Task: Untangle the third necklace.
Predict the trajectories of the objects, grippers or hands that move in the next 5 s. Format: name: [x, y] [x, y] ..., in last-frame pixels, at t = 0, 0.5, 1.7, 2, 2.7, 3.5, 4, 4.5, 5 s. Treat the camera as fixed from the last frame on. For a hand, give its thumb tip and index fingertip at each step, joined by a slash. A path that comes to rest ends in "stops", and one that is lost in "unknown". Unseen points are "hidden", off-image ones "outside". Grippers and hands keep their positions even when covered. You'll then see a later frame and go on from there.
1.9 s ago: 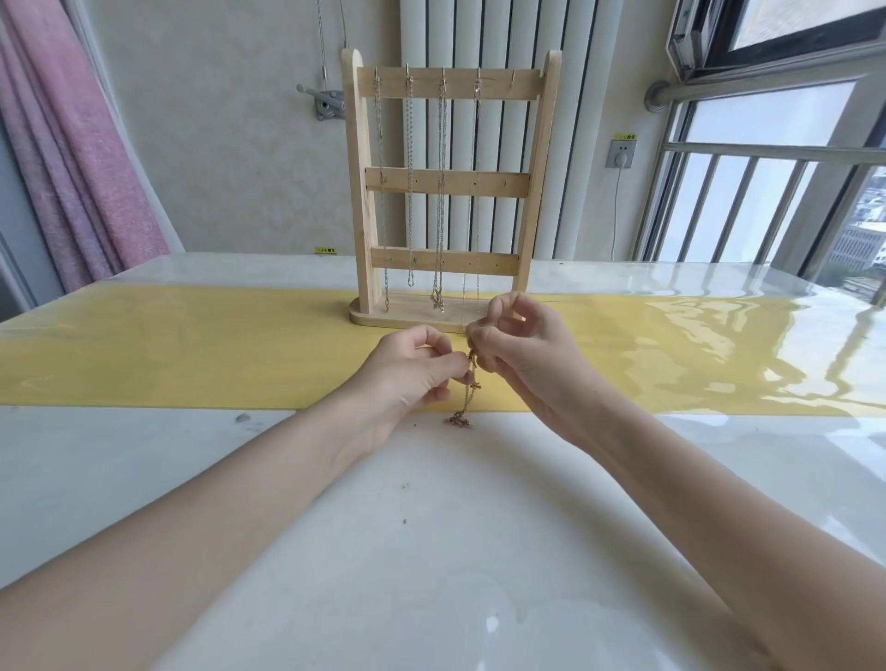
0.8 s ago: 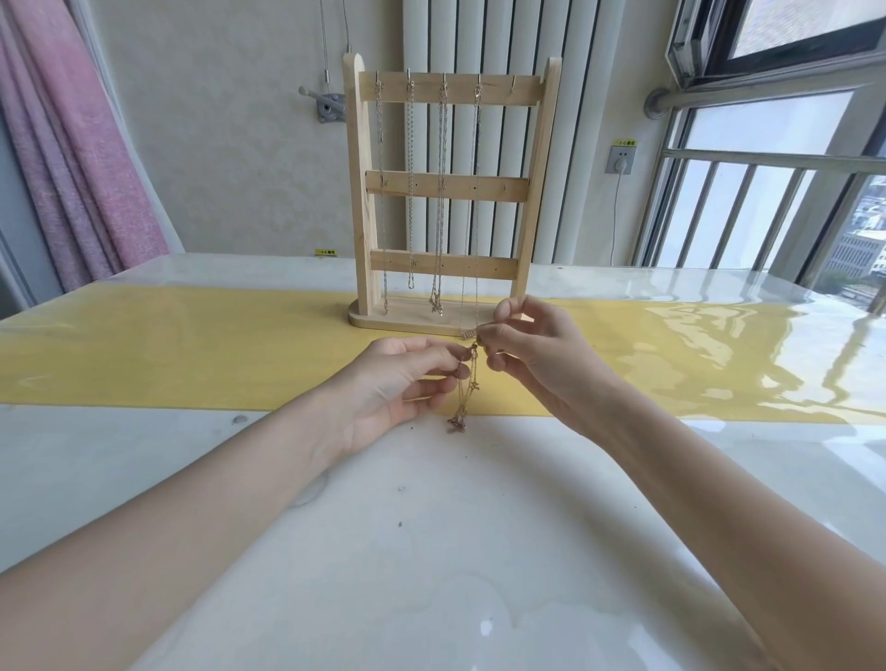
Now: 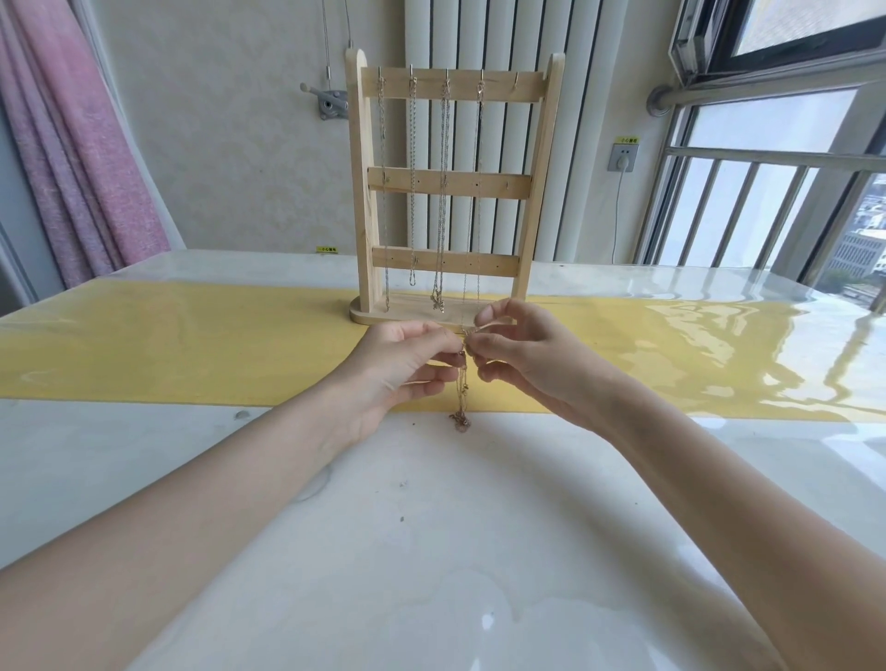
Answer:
thin gold chain necklace: [462, 385] [463, 401] [461, 395] [473, 373] [466, 371] [463, 381] [458, 359] [482, 379] [456, 381]
left hand: [463, 343]/[464, 346] [461, 372]/[465, 373] [460, 344]/[457, 349] [475, 355]/[466, 342] [434, 302]/[466, 364] [411, 288]/[443, 361] [403, 278]/[431, 324] [408, 281]/[449, 322] [420, 257]/[461, 268]
right hand: [467, 343]/[476, 328] [474, 371]/[467, 370] [474, 374]/[483, 382] [494, 329]/[499, 338] [473, 332]/[474, 340] [475, 328]/[478, 343] [475, 323]/[478, 336] [478, 326]/[479, 339] [459, 346]/[459, 356]

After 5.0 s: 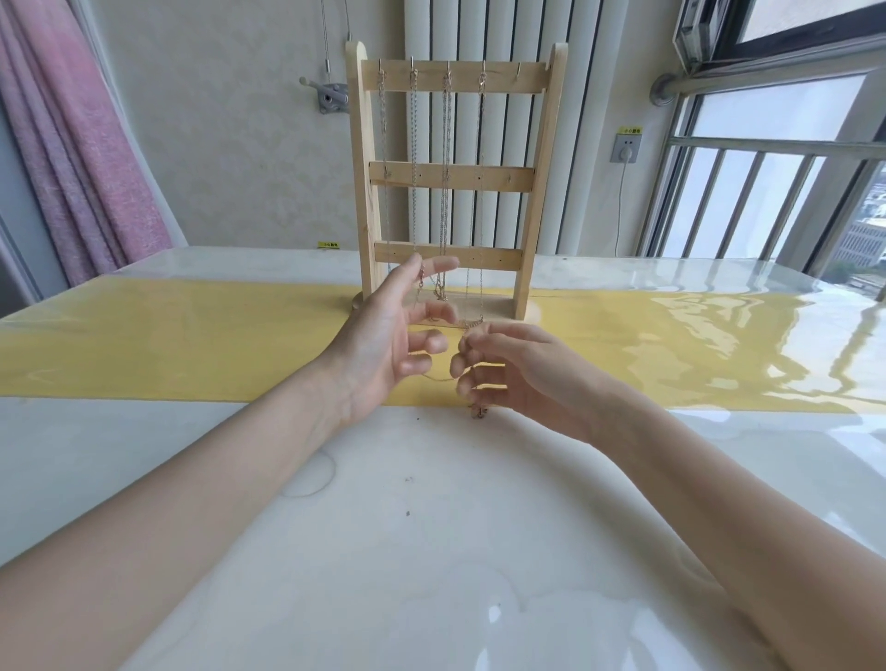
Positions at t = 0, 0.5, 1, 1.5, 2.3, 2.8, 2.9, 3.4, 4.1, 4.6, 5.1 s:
thin gold chain necklace: [460, 376] [458, 366] [466, 376] [468, 381] [470, 371] [469, 374] [468, 380] [464, 394] [464, 376] [449, 370] [448, 377]
left hand: [423, 252]/[465, 263] [421, 250]/[459, 258] [459, 345]/[460, 350] [471, 353]/[468, 356] [470, 336]/[467, 346] [462, 338]/[456, 346] [470, 348]/[463, 356] [463, 369]/[458, 382] [490, 330]/[468, 346] [457, 314]/[452, 328] [458, 318]/[458, 327]
right hand: [463, 341]/[463, 351] [466, 375]/[461, 373] [473, 353]/[477, 337] [468, 354]/[472, 333] [467, 346]/[482, 320] [468, 353]/[475, 327] [466, 356]/[474, 326] [458, 376]/[454, 336] [465, 349]/[475, 318] [458, 327]/[469, 296] [447, 339]/[458, 300]

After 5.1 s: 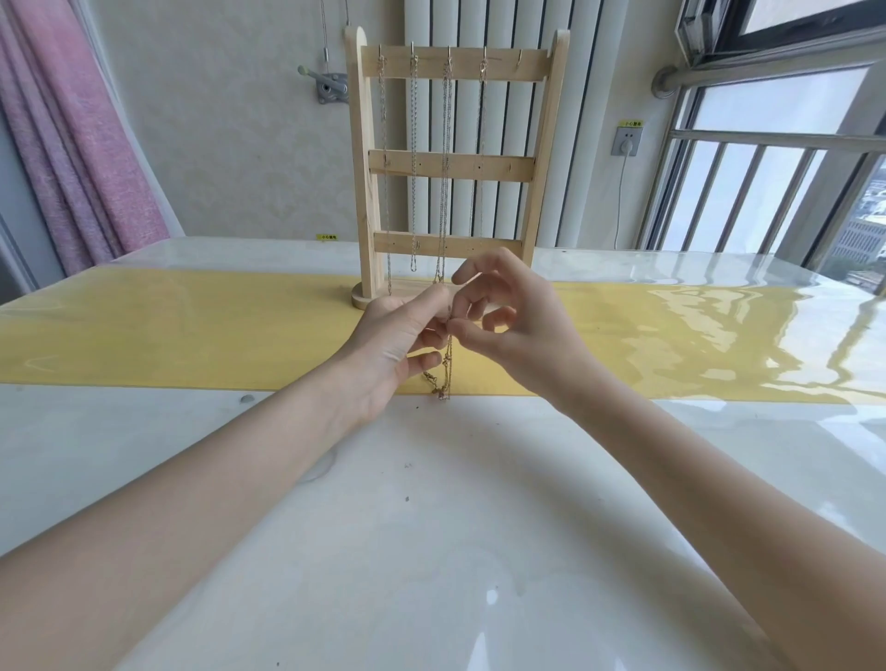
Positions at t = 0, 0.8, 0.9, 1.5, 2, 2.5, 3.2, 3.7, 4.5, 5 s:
thin gold chain necklace: [447, 364] [470, 363] [472, 361] [473, 365] [473, 377] [461, 361] [470, 368] [469, 374] [469, 390] [471, 391]
left hand: [457, 306]/[457, 314] [480, 317]/[470, 307] [480, 318]/[465, 306] [475, 319]/[478, 314] [475, 353]/[472, 352] [473, 326]/[459, 318] [473, 338]/[466, 323] [482, 334]/[479, 337] [468, 361]/[481, 327] [474, 362]/[472, 330]
right hand: [446, 327]/[458, 287] [478, 322]/[497, 289] [478, 322]/[497, 290] [482, 325]/[495, 295] [478, 347]/[486, 316] [472, 316]/[492, 289] [475, 331]/[496, 300] [479, 332]/[495, 300] [475, 349]/[489, 315] [477, 351]/[490, 316]

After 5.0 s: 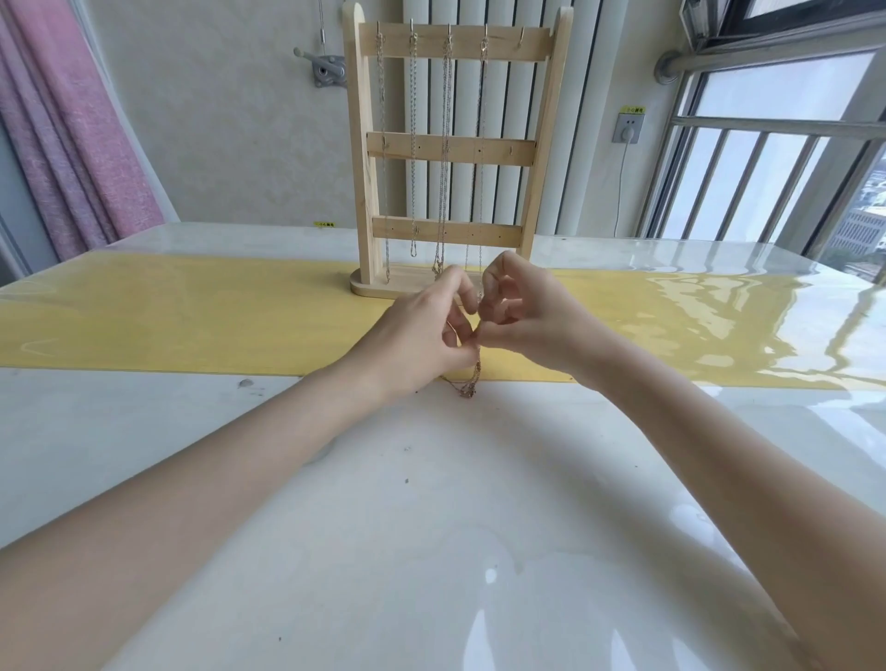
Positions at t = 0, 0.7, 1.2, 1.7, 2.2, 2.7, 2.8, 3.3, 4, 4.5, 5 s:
thin gold chain necklace: [471, 375] [473, 348] [463, 348] [462, 358] [459, 349] [475, 348] [483, 342] [478, 348] [461, 359] [467, 360] [459, 343]
left hand: [474, 346]/[472, 314] [468, 313]/[451, 290] [465, 302]/[462, 283] [456, 322]/[465, 295] [461, 305]/[459, 279] [473, 327]/[481, 297] [469, 320]/[474, 294] [483, 317]/[480, 319] [466, 312]/[460, 314] [472, 316]/[473, 323] [463, 303]/[464, 313]
right hand: [476, 336]/[490, 300] [485, 316]/[471, 320] [474, 317]/[479, 297] [469, 312]/[477, 278] [469, 313]/[474, 287] [484, 301]/[484, 274] [486, 291]/[492, 265] [484, 296]/[493, 265] [465, 329]/[471, 305] [474, 331]/[472, 303] [470, 326]/[462, 325]

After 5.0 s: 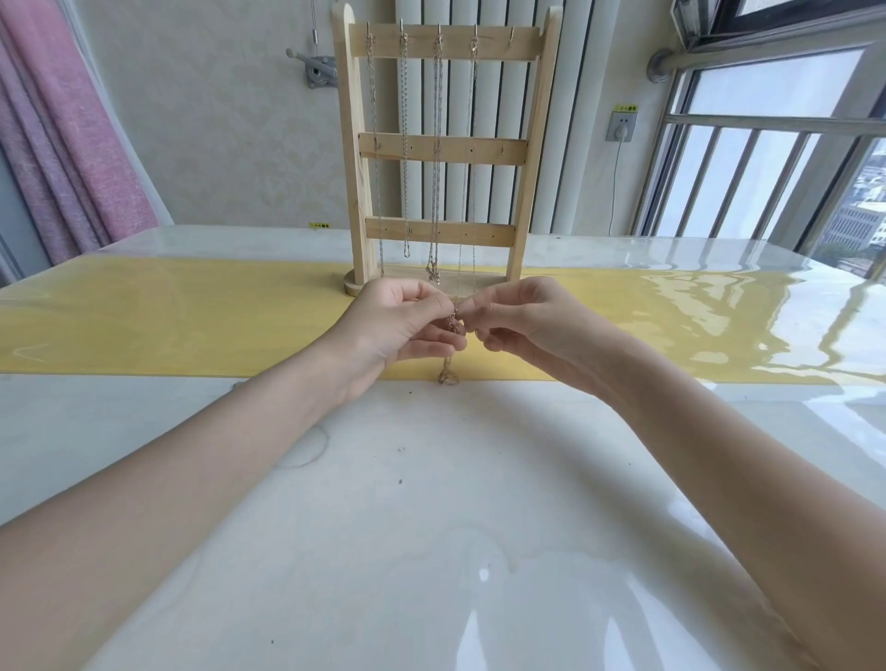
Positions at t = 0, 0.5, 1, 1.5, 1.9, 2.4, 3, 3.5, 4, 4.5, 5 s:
thin gold chain necklace: [453, 343] [461, 353] [457, 353] [458, 358] [455, 355] [455, 339] [458, 337] [459, 346] [458, 372] [469, 343] [459, 340]
left hand: [457, 303]/[457, 313] [460, 331]/[461, 336] [462, 312]/[449, 319] [464, 332]/[449, 304] [453, 338]/[460, 334] [461, 323]/[466, 323] [454, 308]/[460, 319] [457, 320]/[457, 331] [461, 329]/[456, 340] [456, 314]/[459, 325] [454, 303]/[447, 310]
right hand: [464, 325]/[456, 325] [464, 330]/[481, 336] [461, 330]/[488, 328] [465, 329]/[484, 330] [463, 318]/[477, 332] [481, 276]/[493, 280] [456, 314]/[462, 322] [461, 320]/[474, 332] [464, 364]/[490, 370] [482, 301]/[497, 306] [469, 319]/[478, 323]

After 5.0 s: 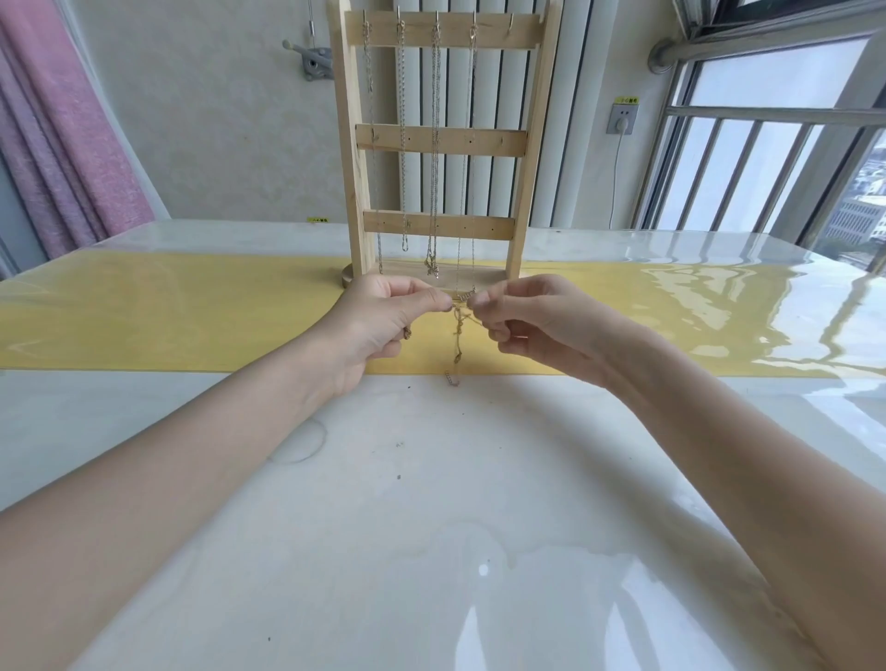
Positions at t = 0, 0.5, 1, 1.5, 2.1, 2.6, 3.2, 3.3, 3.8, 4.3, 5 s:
left hand: [452, 296]/[446, 303] [443, 301]/[439, 311] [431, 294]/[424, 300] [442, 312]/[435, 314] [433, 309]/[430, 311] [448, 311]/[437, 300] [459, 322]/[461, 317] [461, 321]/[461, 318] [456, 326]/[454, 318] [454, 320]/[446, 312] [454, 321]/[448, 307]
right hand: [468, 312]/[477, 316] [484, 276]/[492, 273] [478, 326]/[465, 328] [460, 357]/[453, 357] [459, 348]/[452, 354] [463, 318]/[462, 326] [477, 287]/[470, 296] [476, 285]/[472, 293] [482, 299]/[481, 300] [477, 295]/[485, 290] [457, 329]/[455, 341]

